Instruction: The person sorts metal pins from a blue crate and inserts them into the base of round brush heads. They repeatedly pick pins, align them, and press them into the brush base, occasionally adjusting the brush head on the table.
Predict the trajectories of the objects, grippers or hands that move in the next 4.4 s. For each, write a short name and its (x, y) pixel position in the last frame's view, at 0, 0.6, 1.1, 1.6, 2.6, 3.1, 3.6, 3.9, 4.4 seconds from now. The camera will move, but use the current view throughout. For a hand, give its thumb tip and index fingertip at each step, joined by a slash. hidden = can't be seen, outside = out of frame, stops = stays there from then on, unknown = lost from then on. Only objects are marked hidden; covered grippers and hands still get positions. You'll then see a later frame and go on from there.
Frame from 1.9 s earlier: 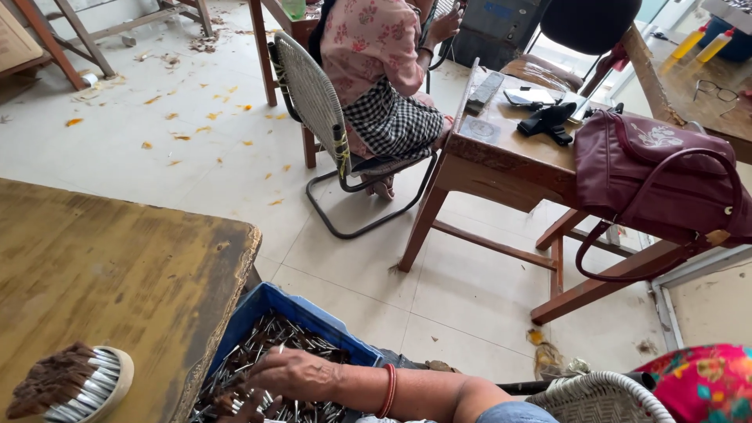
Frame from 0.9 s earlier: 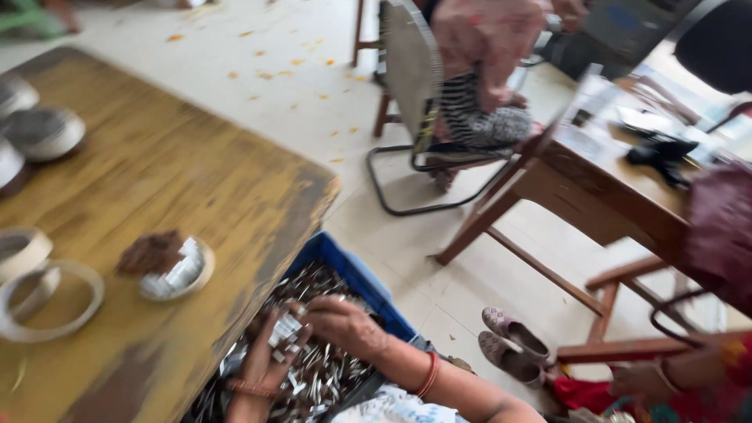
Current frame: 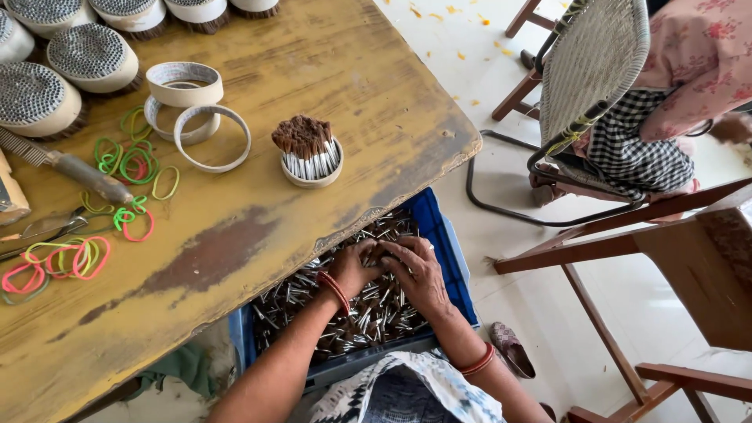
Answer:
bunch of bristle-tipped metal pins: (375, 255) (362, 245) (370, 253) (364, 255) (371, 259) (370, 258) (366, 254) (365, 262) (362, 252)
left hand: (386, 268)/(381, 252) (379, 259)/(371, 238) (384, 268)/(377, 250) (378, 251)/(374, 233) (387, 272)/(378, 256) (369, 265)/(373, 255) (379, 254)/(377, 236) (383, 274)/(384, 255) (381, 268)/(372, 246)
right hand: (384, 265)/(385, 243) (382, 272)/(381, 253) (387, 264)/(385, 247) (386, 269)/(384, 255) (385, 263)/(382, 251) (370, 278)/(372, 264) (387, 267)/(389, 256) (360, 299)/(365, 244) (373, 275)/(374, 244)

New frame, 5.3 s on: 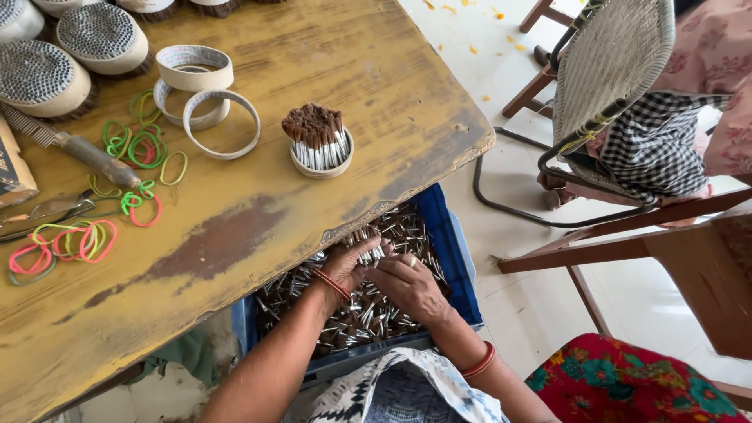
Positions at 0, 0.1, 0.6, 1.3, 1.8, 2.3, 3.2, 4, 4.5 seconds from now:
bunch of bristle-tipped metal pins: (367, 248) (368, 249) (379, 253) (372, 256) (379, 253) (385, 256) (372, 249) (378, 251) (393, 269)
left hand: (377, 241)/(376, 233) (379, 241)/(379, 232) (398, 268)/(401, 253) (389, 262)/(388, 254) (392, 264)/(392, 254) (391, 267)/(397, 263) (390, 260)/(390, 244) (389, 268)/(386, 237) (395, 275)/(404, 227)
right hand: (378, 284)/(370, 270) (389, 276)/(385, 262) (410, 250)/(405, 245) (375, 292)/(369, 254) (388, 273)/(382, 254) (389, 276)/(383, 261) (368, 295)/(374, 252) (393, 270)/(397, 240) (402, 253)/(399, 248)

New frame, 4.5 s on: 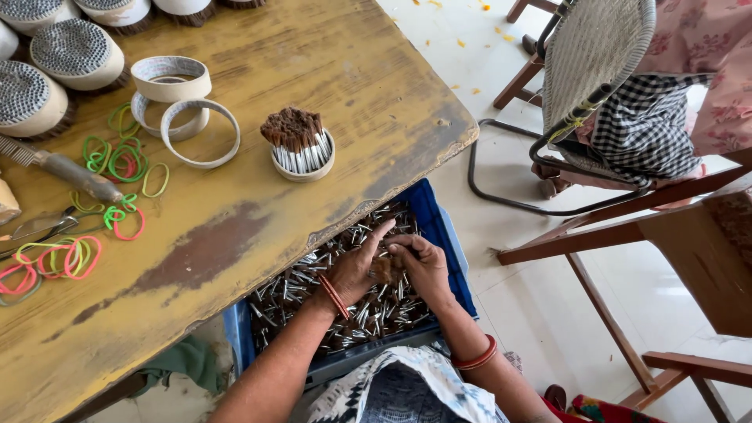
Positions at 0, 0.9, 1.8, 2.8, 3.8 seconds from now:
bunch of bristle-tipped metal pins: (385, 266) (370, 256) (385, 259) (287, 135) (303, 134)
cardboard ring: (200, 134) (200, 134) (200, 134) (213, 112) (206, 139)
left hand: (386, 271)/(392, 222) (386, 276)/(389, 256) (377, 287)/(358, 209) (310, 192)/(244, 88) (241, 350)/(248, 341)
right hand: (392, 249)/(389, 244) (367, 289)/(363, 234) (381, 234)/(384, 231) (287, 174)/(281, 144) (396, 267)/(392, 258)

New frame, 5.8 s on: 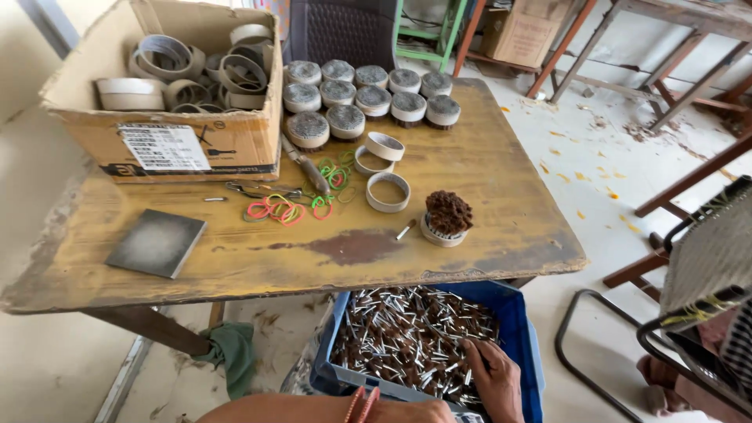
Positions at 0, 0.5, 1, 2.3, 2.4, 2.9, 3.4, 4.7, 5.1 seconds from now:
blue plastic crate of pins: (425, 347) (425, 347) (425, 347) (432, 364) (433, 374) (440, 386) (436, 373) (422, 365) (422, 365)
bunch of bristle-tipped metal pins: hidden hidden hidden hidden hidden hidden hidden (441, 321) (448, 335)

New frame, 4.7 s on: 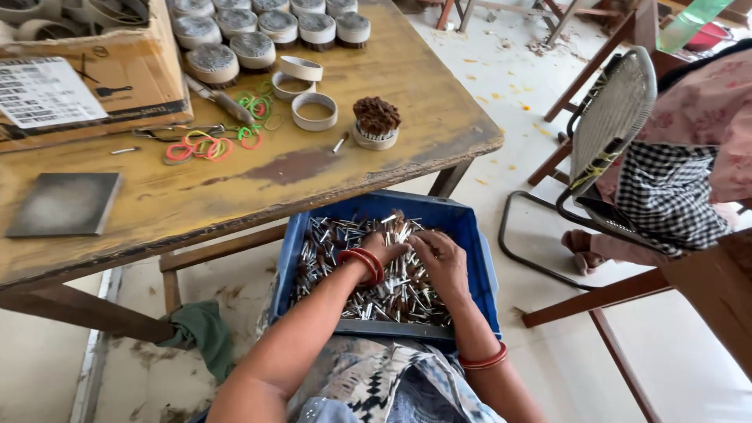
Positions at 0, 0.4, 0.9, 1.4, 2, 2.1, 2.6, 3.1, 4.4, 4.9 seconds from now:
bunch of bristle-tipped metal pins: (396, 230) (405, 239) (404, 245) (389, 230) (396, 234) (391, 229) (377, 223) (396, 230) (402, 243) (392, 233)
left hand: (410, 247)/(405, 239) (416, 252)/(414, 247) (412, 265)/(410, 234) (403, 222)/(403, 225) (414, 237)/(406, 235) (408, 228)/(405, 231) (398, 219)/(399, 220) (402, 211)/(413, 229) (416, 261)/(420, 249) (408, 249)/(405, 235)
right hand: (407, 246)/(411, 234) (425, 238)/(423, 226) (407, 249)/(408, 230) (414, 241)/(413, 231) (425, 239)/(423, 231) (412, 249)/(412, 236) (390, 273)/(399, 224) (408, 251)/(407, 234) (394, 270)/(407, 218) (412, 249)/(406, 237)

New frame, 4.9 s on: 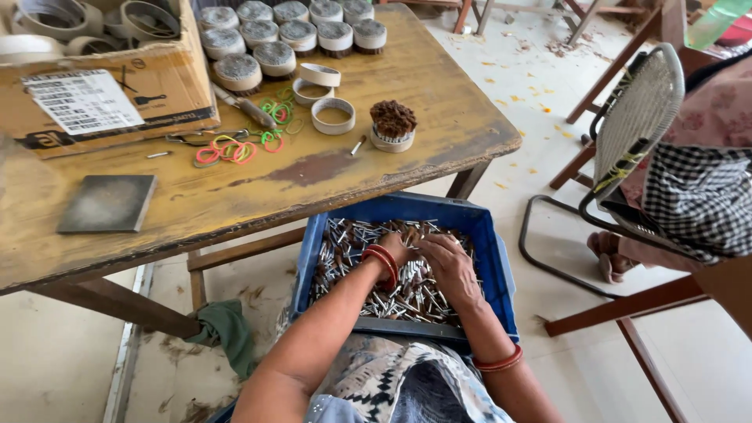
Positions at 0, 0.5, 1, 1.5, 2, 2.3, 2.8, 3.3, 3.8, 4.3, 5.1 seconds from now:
bunch of bristle-tipped metal pins: (408, 240) (412, 238) (405, 236) (415, 235) (413, 240) (425, 242) (425, 240) (414, 241) (414, 242) (415, 243) (408, 236)
left hand: (424, 256)/(422, 242) (429, 249)/(432, 239) (412, 222)/(413, 222) (431, 244)/(427, 239) (428, 248)/(425, 240) (440, 249)/(441, 241) (438, 262)/(435, 251) (428, 241)/(429, 235) (430, 245)/(431, 238) (420, 231)/(427, 240) (423, 246)/(418, 237)
right hand: (426, 255)/(420, 242) (411, 267)/(421, 231) (411, 274)/(405, 252) (427, 252)/(429, 240) (438, 247)/(439, 237) (416, 267)/(428, 222) (441, 244)/(443, 230) (418, 252)/(430, 213) (415, 261)/(422, 216) (429, 248)/(425, 233) (429, 239)/(429, 228)

